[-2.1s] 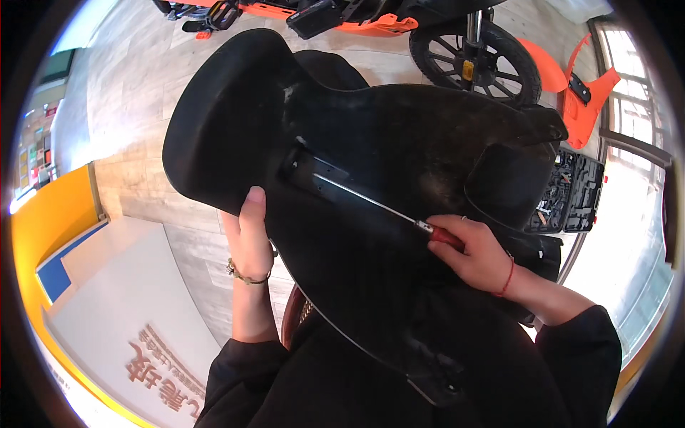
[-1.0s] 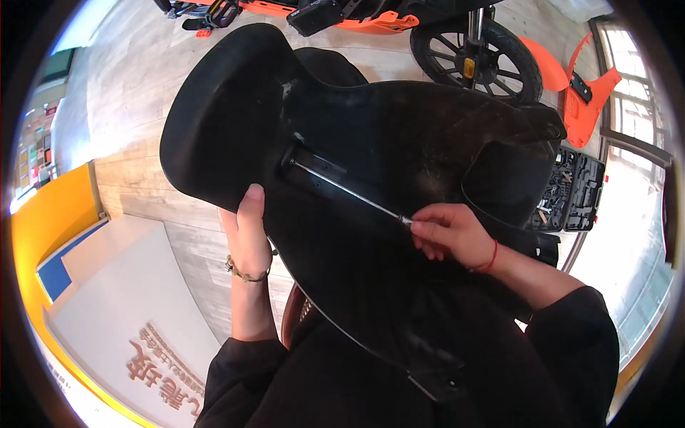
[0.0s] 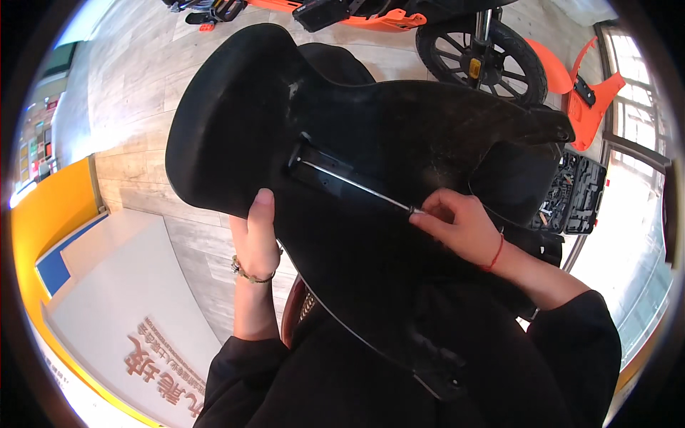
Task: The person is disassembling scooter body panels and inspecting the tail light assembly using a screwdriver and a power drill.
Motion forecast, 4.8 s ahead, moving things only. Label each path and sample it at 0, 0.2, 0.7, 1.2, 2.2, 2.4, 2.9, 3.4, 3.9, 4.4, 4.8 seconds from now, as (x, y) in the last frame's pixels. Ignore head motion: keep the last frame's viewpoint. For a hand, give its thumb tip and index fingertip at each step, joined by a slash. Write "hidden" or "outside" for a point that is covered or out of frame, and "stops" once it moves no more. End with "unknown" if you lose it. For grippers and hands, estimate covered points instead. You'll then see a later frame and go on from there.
large black plastic body panel: (364, 190) (364, 187) (385, 190) (287, 182) (243, 220) (243, 218) (241, 226) stops
red-handled screwdriver: (394, 202) (390, 211) (487, 201) (647, 222) (517, 102) (516, 97) (498, 101) (493, 133) (497, 160) (515, 165) (510, 192)
black tail light assembly with red lens: hidden hidden (264, 148) (264, 148) (264, 148) (264, 148) (264, 148) (266, 146) (301, 134) (302, 134) (287, 124)
left hand: (260, 193)/(262, 167) (257, 188)/(262, 162) (313, 211)/(289, 157) (223, 212)/(239, 188) (269, 238)/(271, 230) (271, 234)/(271, 225) (272, 189)/(276, 188) (260, 158)/(252, 155) (287, 163)/(288, 163) (304, 161)/(305, 162) (294, 152)/(295, 148)
right hand: (417, 212)/(423, 221) (411, 219)/(418, 243) (498, 233)/(507, 234) (632, 251)/(629, 223) (524, 161)/(518, 152) (525, 147)/(517, 141) (508, 139)/(501, 139) (496, 160)/(494, 167) (500, 190)/(495, 191) (518, 190)/(511, 192) (509, 223)/(502, 222)

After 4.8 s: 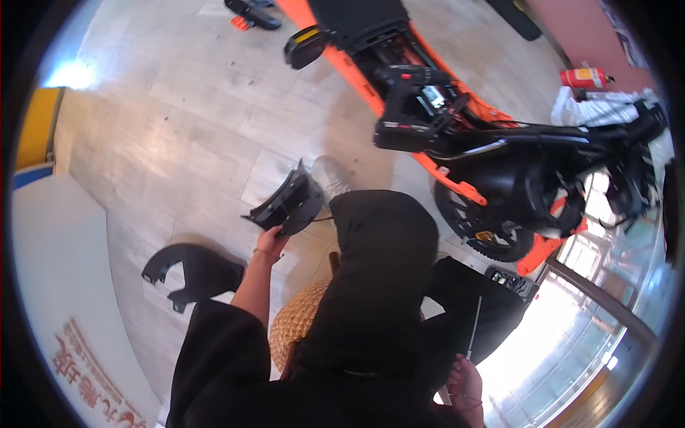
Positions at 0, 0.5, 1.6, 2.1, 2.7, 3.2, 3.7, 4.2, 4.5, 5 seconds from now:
red-handled screwdriver: (472, 340) (463, 341) (538, 313) (524, 315) (518, 325) (514, 329) (516, 325) (517, 323) (519, 326) (505, 329)
black tail light assembly with red lens: (289, 203) (267, 240) (485, 386) (485, 384) (487, 398) stops
left hand: (279, 226)/(281, 220) (232, 252)/(237, 235) (418, 397)/(436, 365) (437, 403)/(455, 383) (432, 401)/(438, 385) (440, 407)/(451, 393) (440, 399)/(441, 388) (447, 404)/(451, 392) (450, 410)/(460, 400) (435, 405)/(448, 389)
right hand: (466, 361)/(460, 357) (451, 357)/(447, 352) (496, 360)/(497, 345) (488, 362)/(488, 347) (474, 378)/(485, 359) (464, 379)/(475, 359) (475, 376)/(481, 356) (479, 372)/(482, 352) (486, 368)/(489, 349) (480, 371)/(485, 355)

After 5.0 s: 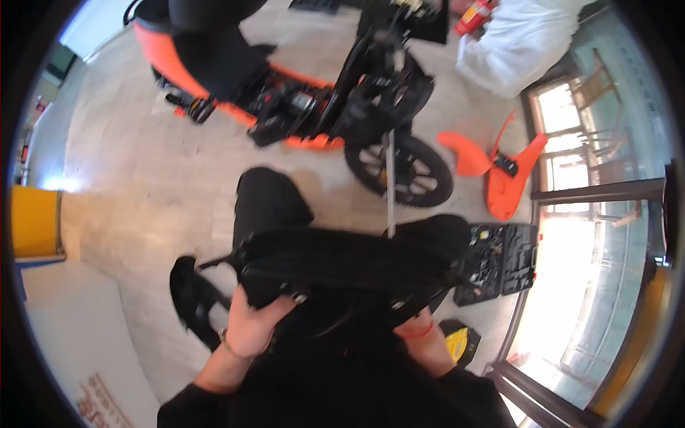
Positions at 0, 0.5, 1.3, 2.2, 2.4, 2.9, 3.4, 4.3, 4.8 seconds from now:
red-handled screwdriver: (391, 223) (435, 162) (411, 109) (402, 116) stops
black tail light assembly with red lens: (348, 276) (283, 260) (265, 263) (286, 260) (310, 262) (343, 271) (352, 271) (362, 277) (365, 281)
left hand: (294, 301)/(291, 271) (250, 283)/(242, 255) (234, 291)/(227, 262) (255, 287)/(249, 264) (278, 289)/(274, 268) (308, 302)/(305, 278) (318, 308)/(316, 280) (320, 312)/(321, 287) (325, 308)/(326, 282)
right hand: (402, 289)/(392, 265) (426, 195)/(428, 175) (402, 123)/(404, 119) (380, 289)/(384, 286) (330, 297)/(330, 290) (321, 298)/(336, 293) (334, 295)/(346, 286) (339, 300)/(349, 287) (342, 303)/(350, 290)

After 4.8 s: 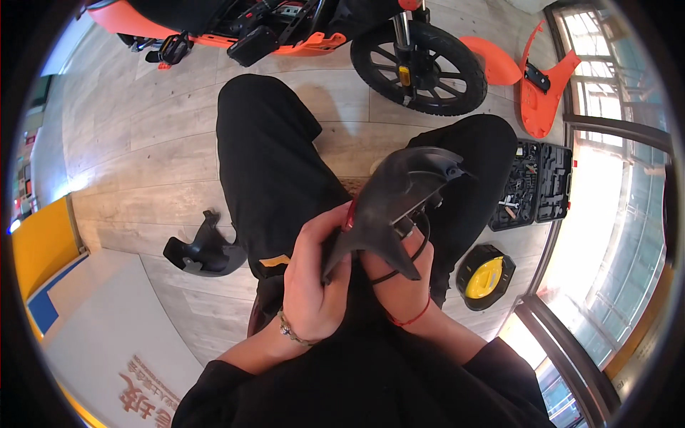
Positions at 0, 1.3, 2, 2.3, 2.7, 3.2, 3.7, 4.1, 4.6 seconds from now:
black tail light assembly with red lens: (391, 205) (371, 192) (381, 201) (411, 244) (438, 249) (442, 250) (435, 252) (403, 233) (368, 197)
left hand: (335, 251)/(333, 212) (308, 235)/(307, 206) (329, 249)/(319, 209) (359, 277)/(359, 235) (374, 310)/(392, 283) (337, 268)/(341, 232) (374, 291)/(387, 218) (358, 251)/(365, 218) (355, 246)/(355, 221)
right hand: (360, 239)/(370, 220) (392, 214)/(399, 208) (389, 209)/(397, 199) (393, 217)/(402, 194) (450, 224)/(447, 197) (453, 225)/(449, 198) (444, 224)/(439, 197) (397, 211)/(399, 191) (367, 216)/(375, 208)

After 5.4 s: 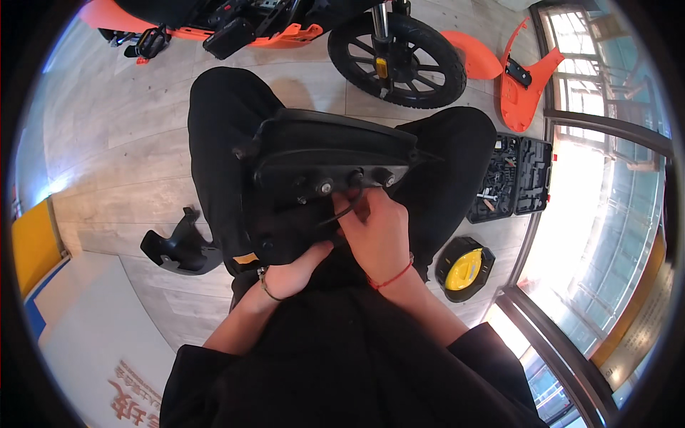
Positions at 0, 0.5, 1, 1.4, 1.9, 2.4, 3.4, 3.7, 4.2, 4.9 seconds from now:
black tail light assembly with red lens: (321, 182) (331, 186) (342, 188) (341, 189) (310, 182) (281, 180) (298, 168) (285, 182) (246, 167) (196, 174)
left hand: (325, 249)/(332, 227) (334, 249)/(338, 227) (337, 254)/(342, 235) (333, 253)/(339, 231) (311, 247)/(314, 225) (284, 247)/(288, 209) (210, 213)/(241, 182) (203, 196)/(213, 159) (181, 182)/(194, 164) (157, 196)/(169, 178)
right hand: (339, 199)/(350, 199) (343, 207)/(355, 210) (355, 221)/(358, 212) (349, 214)/(353, 210) (371, 218)/(375, 213) (339, 232)/(336, 225) (345, 228)/(337, 215) (352, 226)/(345, 218) (394, 150)/(380, 133) (227, 24)/(245, 15)

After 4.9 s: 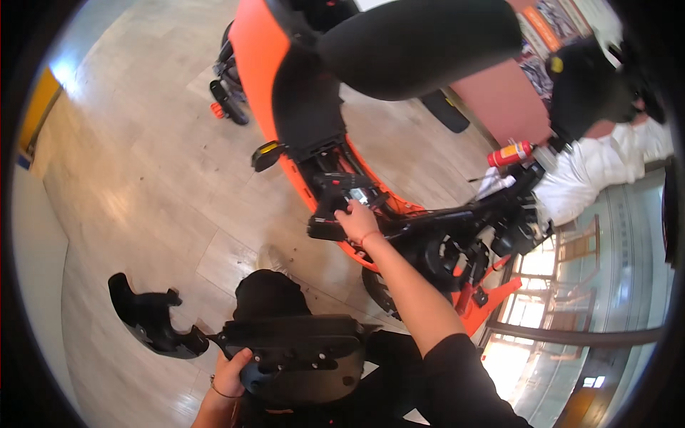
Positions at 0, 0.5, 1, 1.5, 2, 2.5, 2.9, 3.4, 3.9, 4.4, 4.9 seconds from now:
black tail light assembly with red lens: (294, 356) (295, 357) (299, 379) (332, 384) (367, 388) (366, 392) (365, 394) (361, 398) (358, 401) stops
black cordless power drill: (334, 207) (332, 210) (365, 223) (453, 411) outside outside outside outside outside outside outside
left hand: (248, 351)/(248, 331) (245, 351)/(250, 337) (249, 361)/(260, 346) (301, 379)/(301, 363) (350, 395)/(345, 386) (355, 405)/(346, 390) (351, 408)/(343, 391) (350, 412)/(340, 390) (348, 414)/(334, 391) stops
right hand: (337, 212)/(348, 209) (321, 199)/(329, 202) (383, 267)/(373, 226) outside/(440, 427) outside outside outside outside outside outside outside

